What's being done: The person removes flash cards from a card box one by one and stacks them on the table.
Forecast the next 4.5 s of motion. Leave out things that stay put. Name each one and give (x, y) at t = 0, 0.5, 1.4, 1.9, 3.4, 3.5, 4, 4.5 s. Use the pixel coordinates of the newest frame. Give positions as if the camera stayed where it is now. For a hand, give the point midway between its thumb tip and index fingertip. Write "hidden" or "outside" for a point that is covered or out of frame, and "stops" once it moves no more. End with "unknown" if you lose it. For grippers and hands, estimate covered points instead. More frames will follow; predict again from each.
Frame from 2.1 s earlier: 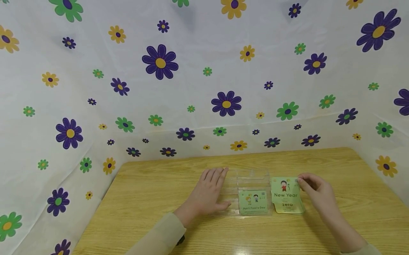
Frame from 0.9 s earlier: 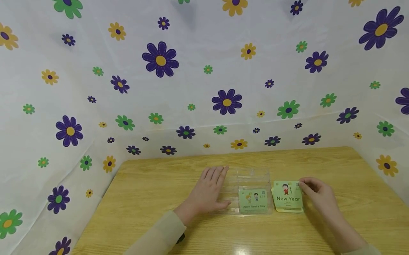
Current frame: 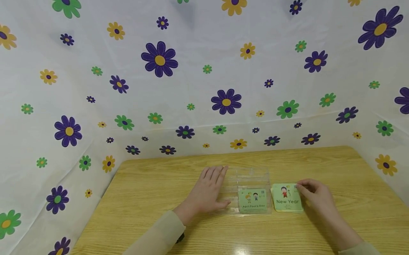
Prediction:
right hand: (285, 181) (283, 181) (283, 181) (284, 181) (278, 179) (277, 180) (273, 180) (269, 181)

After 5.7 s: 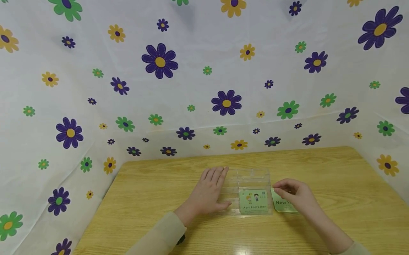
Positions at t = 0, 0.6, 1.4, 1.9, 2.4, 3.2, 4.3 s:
right hand: (263, 184) (259, 186) (257, 188) (256, 188) (255, 190) (255, 189) (257, 186)

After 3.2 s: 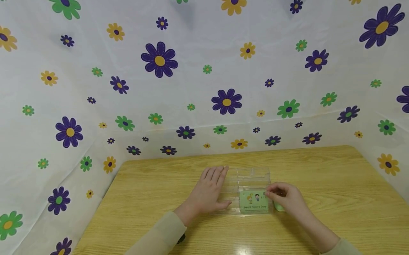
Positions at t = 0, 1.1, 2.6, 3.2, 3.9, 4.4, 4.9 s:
green April Fool's Day flash card: (254, 201) (256, 200) (258, 194) (260, 193) (265, 190) (270, 189) (274, 191)
right hand: (255, 188) (257, 185) (259, 180) (261, 178) (266, 176) (270, 175) (274, 175)

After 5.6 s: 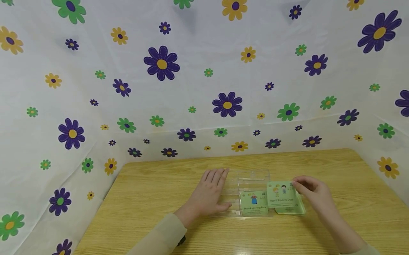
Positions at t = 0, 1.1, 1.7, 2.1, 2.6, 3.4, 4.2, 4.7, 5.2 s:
green April Fool's Day flash card: (281, 195) (288, 196) (289, 198) (289, 200) (289, 199) (289, 199) (287, 202) stops

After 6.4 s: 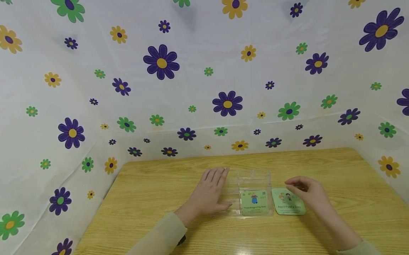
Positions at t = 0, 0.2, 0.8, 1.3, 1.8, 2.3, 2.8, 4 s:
right hand: (275, 182) (274, 181) (270, 182) (267, 184) (264, 186) (261, 187) (259, 186) (256, 191)

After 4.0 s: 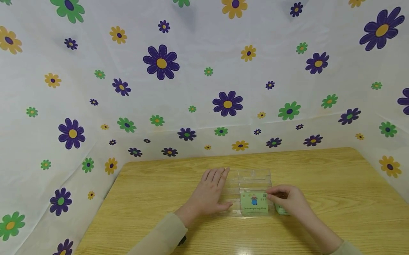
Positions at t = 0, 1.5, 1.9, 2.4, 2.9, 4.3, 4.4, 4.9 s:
green Thanksgiving Day flash card: (254, 204) (257, 202) (257, 201) (259, 199) (262, 196) (274, 193) (276, 193) (284, 193)
right hand: (257, 191) (257, 190) (258, 188) (259, 185) (263, 182) (274, 179) (275, 179) (283, 178)

